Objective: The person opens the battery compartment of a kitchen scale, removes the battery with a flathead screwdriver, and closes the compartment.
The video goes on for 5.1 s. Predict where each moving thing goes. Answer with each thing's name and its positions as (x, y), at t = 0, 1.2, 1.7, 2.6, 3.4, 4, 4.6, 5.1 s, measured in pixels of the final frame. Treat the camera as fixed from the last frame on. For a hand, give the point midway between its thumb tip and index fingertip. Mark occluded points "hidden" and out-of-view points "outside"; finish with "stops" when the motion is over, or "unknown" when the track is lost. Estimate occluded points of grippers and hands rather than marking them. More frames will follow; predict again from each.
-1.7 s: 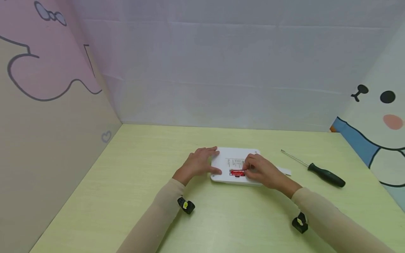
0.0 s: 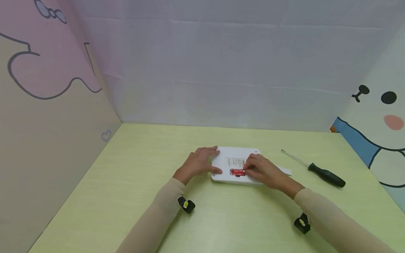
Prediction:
red battery: (237, 171) (238, 171) (238, 170) (239, 171) (240, 171) (243, 171) (253, 170) (280, 170)
right hand: (244, 171) (245, 173) (245, 173) (246, 173) (248, 172) (251, 172) (261, 171) (286, 172)

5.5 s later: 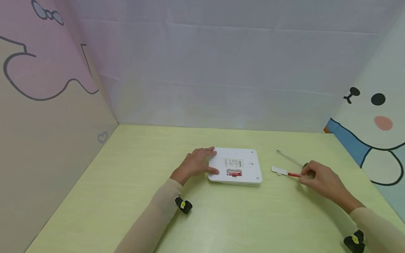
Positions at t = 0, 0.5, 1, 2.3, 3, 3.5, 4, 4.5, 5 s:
red battery: (234, 174) (234, 174) (234, 174) (234, 174) (234, 174) (234, 173) (237, 171) (256, 168) (283, 172)
right hand: (300, 177) (307, 181) (306, 182) (249, 169) (238, 176) (238, 176) (242, 174) (262, 171) (288, 176)

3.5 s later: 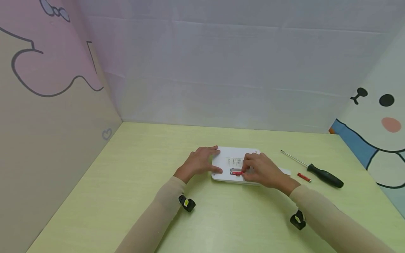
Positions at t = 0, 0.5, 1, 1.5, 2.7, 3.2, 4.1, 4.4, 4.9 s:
red battery: (237, 173) (241, 170) (260, 167) (288, 172) (304, 179) (304, 177) hidden hidden hidden
right hand: (241, 176) (246, 174) (266, 171) (293, 177) (309, 185) (308, 183) (284, 177) stops

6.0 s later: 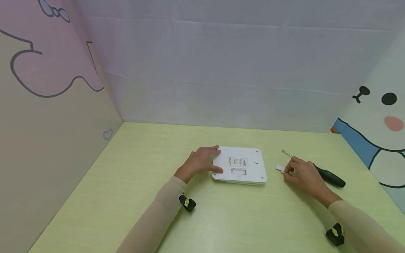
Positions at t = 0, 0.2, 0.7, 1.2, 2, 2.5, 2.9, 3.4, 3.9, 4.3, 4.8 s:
small white battery cover: (282, 169) (281, 168) (265, 160) (243, 165) (237, 171) stops
right hand: (285, 174) (284, 173) (269, 166) (249, 170) (241, 176) (241, 176) (241, 176) (241, 161) (242, 162) (246, 158) (261, 161)

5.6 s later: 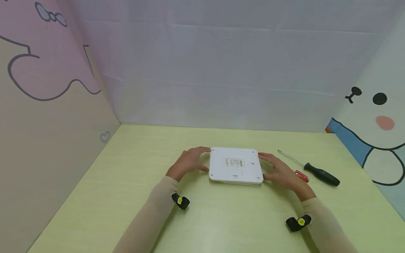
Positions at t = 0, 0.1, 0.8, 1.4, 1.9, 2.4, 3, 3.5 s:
white kitchen scale: (235, 165) (235, 165) (236, 164) (238, 162) (239, 160) (240, 155) stops
small white battery cover: (235, 173) (235, 173) (236, 169) (238, 164) hidden hidden hidden hidden
left hand: (208, 160) (209, 161) (210, 160) (210, 159) (211, 157) (212, 153) (213, 150) (212, 146)
right hand: (257, 165) (257, 165) (259, 164) (260, 162) (261, 160) (264, 157) stops

